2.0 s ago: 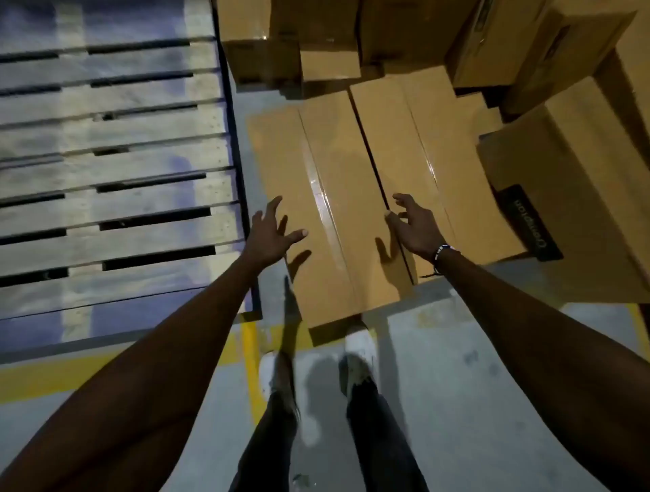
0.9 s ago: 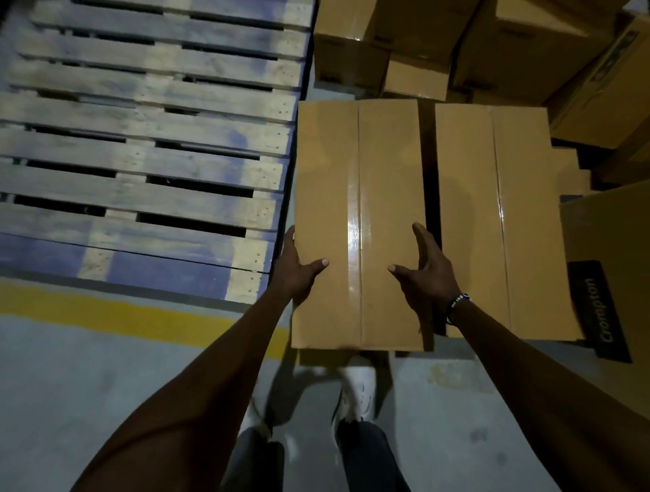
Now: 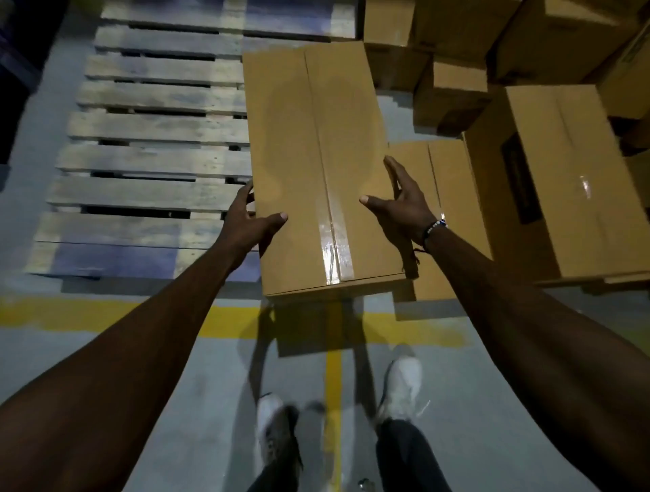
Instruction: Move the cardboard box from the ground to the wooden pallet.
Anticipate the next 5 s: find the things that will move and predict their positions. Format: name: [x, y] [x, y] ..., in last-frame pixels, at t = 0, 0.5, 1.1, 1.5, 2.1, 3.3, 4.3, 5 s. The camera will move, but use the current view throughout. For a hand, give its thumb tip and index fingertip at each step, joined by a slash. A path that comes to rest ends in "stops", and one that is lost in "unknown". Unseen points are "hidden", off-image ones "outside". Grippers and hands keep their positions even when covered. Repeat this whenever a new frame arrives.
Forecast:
long taped cardboard box: [323, 170] [323, 174] [325, 173] [326, 178] [328, 184] [310, 273] stops
long taped cardboard box: [569, 183] [569, 183] [569, 183] [569, 183] [569, 183] [569, 183] [530, 206] [530, 150]
left hand: [286, 215]/[260, 181] [287, 209]/[271, 189] [289, 232]/[274, 217] [285, 245]/[272, 232] [286, 248]/[271, 236] [488, 174]/[469, 157] [559, 179]/[519, 169] [533, 132]/[508, 110]
right hand: [363, 200]/[387, 159] [350, 206]/[374, 175] [358, 234]/[371, 218] [366, 248]/[373, 236] [367, 254]/[376, 241] [599, 190]/[599, 185] [626, 175]/[626, 173] [635, 122]/[642, 95]

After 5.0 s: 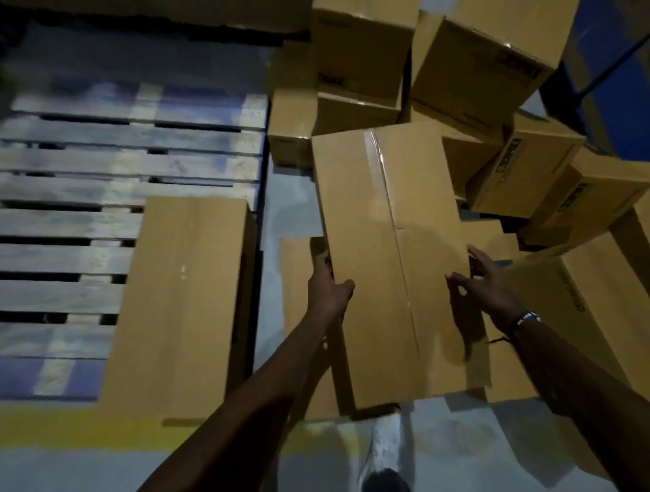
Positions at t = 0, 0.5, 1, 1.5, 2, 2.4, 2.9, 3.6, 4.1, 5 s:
long taped cardboard box: [401, 262] [259, 215] [183, 169] [182, 72] [199, 51] [211, 80] [213, 114] [213, 132] stops
left hand: [350, 283]/[332, 255] [101, 239]/[83, 212] outside [56, 26]/outside [122, 38]/[112, 16] [149, 83]/[138, 63] [168, 137]/[156, 118] [171, 157]/[159, 143] [165, 181]/[156, 166] [166, 184]/[158, 171]
right hand: [450, 276]/[459, 246] [267, 231]/[304, 194] [159, 142]/[210, 106] [167, 13]/[221, 11] [212, 52]/[238, 20] [215, 79]/[249, 65] [221, 135]/[243, 117] [223, 157]/[243, 142] [231, 178]/[244, 166] [230, 178]/[248, 173]

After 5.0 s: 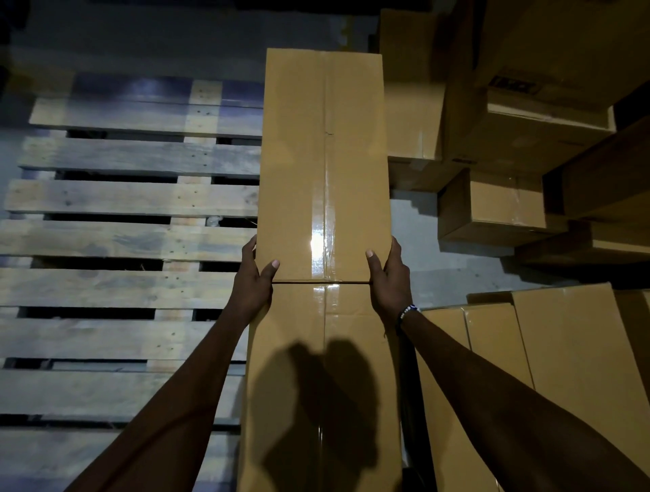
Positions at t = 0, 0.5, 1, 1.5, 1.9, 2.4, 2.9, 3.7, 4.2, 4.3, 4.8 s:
long taped cardboard box: [472, 375] [472, 375] [472, 375] [472, 375] [472, 375] [472, 375] [472, 375] [435, 387] [484, 424] [510, 444] outside
left hand: [276, 261]/[259, 237] [276, 263]/[259, 238] [278, 284]/[256, 255] [308, 440]/[292, 396] outside outside [490, 490]/[454, 437] outside/[430, 434] outside outside unknown
right hand: [371, 251]/[388, 235] [372, 251]/[390, 238] [404, 264]/[418, 257] [506, 399]/[493, 374] outside outside [549, 474]/[552, 449] [519, 459]/[538, 430] outside outside unknown

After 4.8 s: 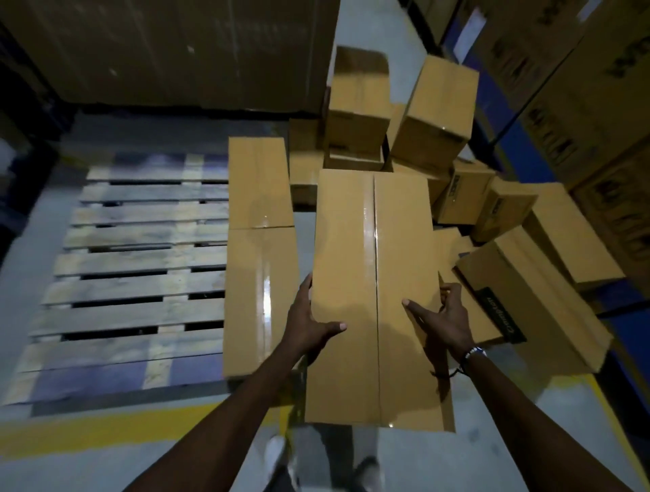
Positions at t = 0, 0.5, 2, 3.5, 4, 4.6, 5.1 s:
long taped cardboard box: [376, 296] [278, 328] [78, 160] [201, 195] [200, 194] [196, 188] [200, 186]
left hand: [347, 326]/[313, 276] [209, 402]/[166, 317] outside [170, 194]/[160, 175] [172, 197]/[163, 178] [170, 222]/[157, 210] [175, 227]/[161, 216]
right hand: [406, 304]/[437, 287] [304, 364]/[352, 321] [48, 138]/[106, 124] [205, 185]/[224, 185] [212, 192]/[220, 188] [221, 224]/[234, 209] [221, 235]/[232, 217]

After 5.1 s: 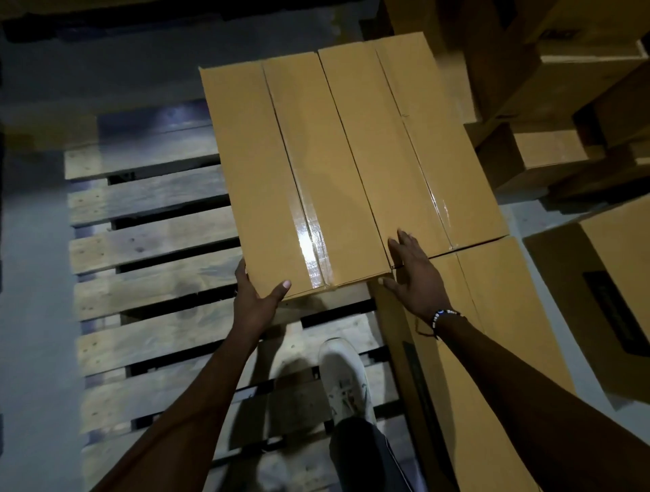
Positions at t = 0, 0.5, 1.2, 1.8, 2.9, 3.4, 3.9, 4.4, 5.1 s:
long taped cardboard box: [295, 172] [295, 172] [301, 192] stops
left hand: [289, 281]/[247, 257] [289, 279]/[248, 255] [276, 445]/[202, 338] unknown
right hand: [382, 281]/[392, 239] [387, 276]/[393, 239] [503, 370]/[530, 310] unknown

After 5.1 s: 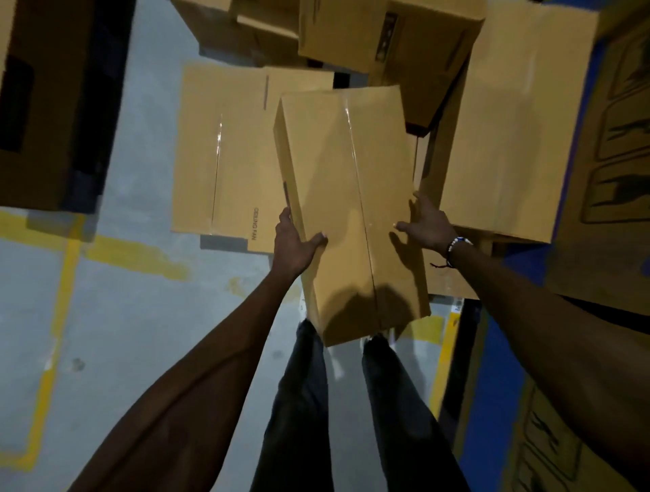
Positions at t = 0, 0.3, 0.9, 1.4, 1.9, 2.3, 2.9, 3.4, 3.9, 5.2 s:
long taped cardboard box: [355, 213] [359, 207] [315, 180] [88, 256] outside outside outside outside outside outside
left hand: [326, 235]/[288, 210] [327, 231]/[300, 216] [259, 236]/[226, 219] outside outside outside unknown
right hand: [396, 228]/[411, 197] [397, 228]/[414, 206] [356, 208]/[375, 172] outside outside unknown

